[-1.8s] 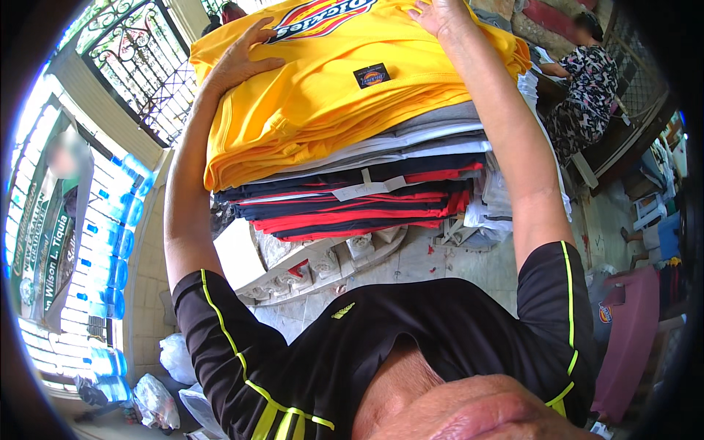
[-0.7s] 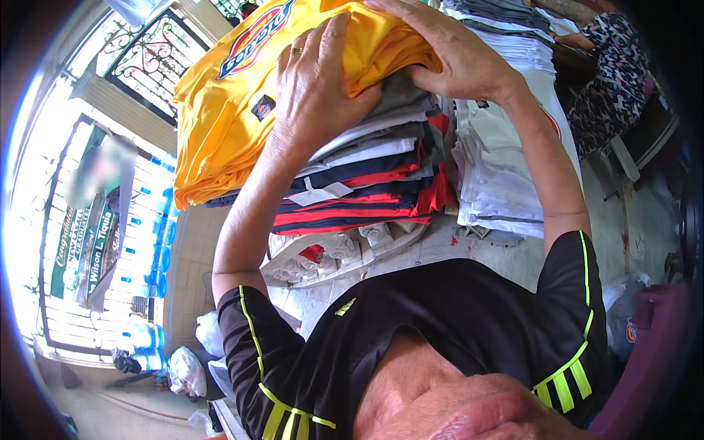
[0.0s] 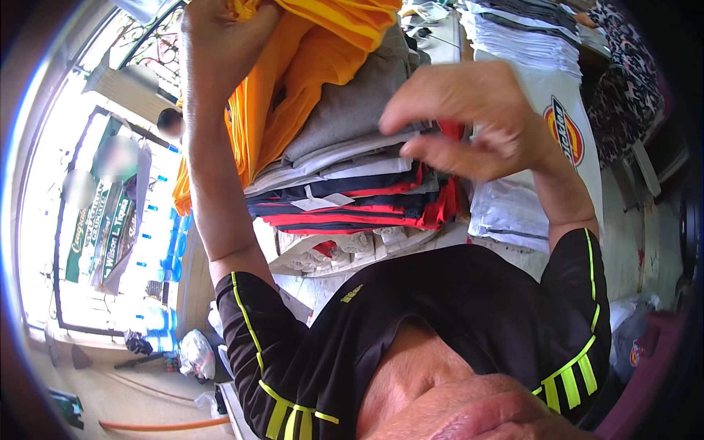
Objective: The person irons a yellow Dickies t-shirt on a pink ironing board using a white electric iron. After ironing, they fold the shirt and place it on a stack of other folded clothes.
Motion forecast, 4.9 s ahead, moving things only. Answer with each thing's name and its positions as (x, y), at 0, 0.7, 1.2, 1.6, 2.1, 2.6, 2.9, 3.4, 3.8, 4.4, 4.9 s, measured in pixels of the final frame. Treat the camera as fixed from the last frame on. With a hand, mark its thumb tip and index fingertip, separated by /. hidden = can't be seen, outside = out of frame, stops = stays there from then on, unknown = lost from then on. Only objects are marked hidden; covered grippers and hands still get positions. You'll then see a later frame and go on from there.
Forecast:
stack of yellow Dickies t-shirts: (288, 66) (291, 75) (290, 78) (278, 72) (262, 70) (271, 60) (258, 82) (316, 37) (340, 20) (247, 49) (313, 45)
left hand: outside (300, 26)/outside (304, 27)/outside (274, 16)/outside outside (202, 8)/outside (207, 10)/outside (260, 46)/(217, 9) (355, 50)/(335, 4) (214, 52)/(176, 52) (377, 37)/outside
right hand: (406, 130)/(389, 107) (371, 32)/(339, 33) (360, 24)/(343, 21) outside outside (345, 25)/(333, 23) (326, 19)/(312, 15) outside (432, 2)/outside outside outside

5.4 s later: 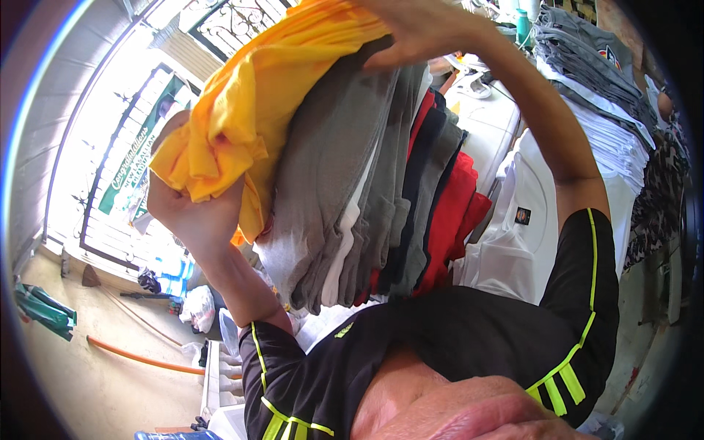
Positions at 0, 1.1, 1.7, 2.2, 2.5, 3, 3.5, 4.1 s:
stack of yellow Dickies t-shirts: (253, 99) (267, 176) (287, 164) (383, 103) (271, 154) (212, 163) (217, 153) (224, 145)
left hand: (237, 148)/(186, 121) (350, 246)/(334, 241) (222, 174)/(216, 162) unknown
right hand: (359, 47)/outside (401, 30)/(382, 15) (438, 47)/(416, 31) (463, 13)/(429, 0) outside (214, 90)/(224, 69) (232, 72)/(252, 63) (235, 71)/(263, 60)

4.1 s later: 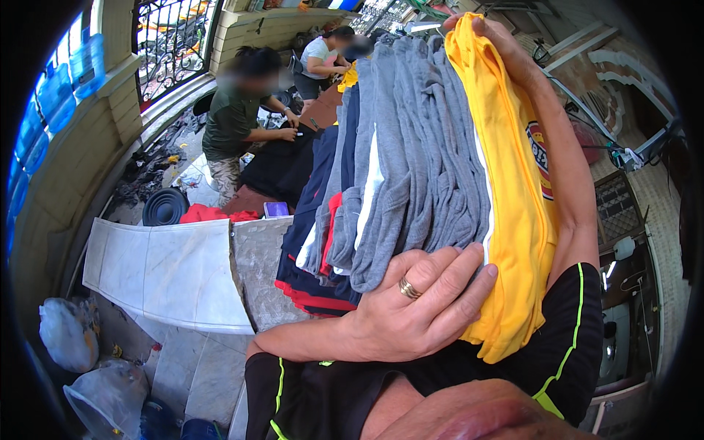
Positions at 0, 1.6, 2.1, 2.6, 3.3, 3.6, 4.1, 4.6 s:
stack of yellow Dickies t-shirts: (509, 187) (495, 243) (506, 207) (565, 255) (501, 212) (475, 220) (452, 207) (452, 207)
left hand: (463, 304)/(486, 267) (444, 307)/(464, 272) (417, 305)/(425, 274) (564, 246)/(572, 177) (506, 47)/(498, 30) (458, 50)/(432, 36) (535, 76)/(546, 72) (550, 138)/(541, 124)

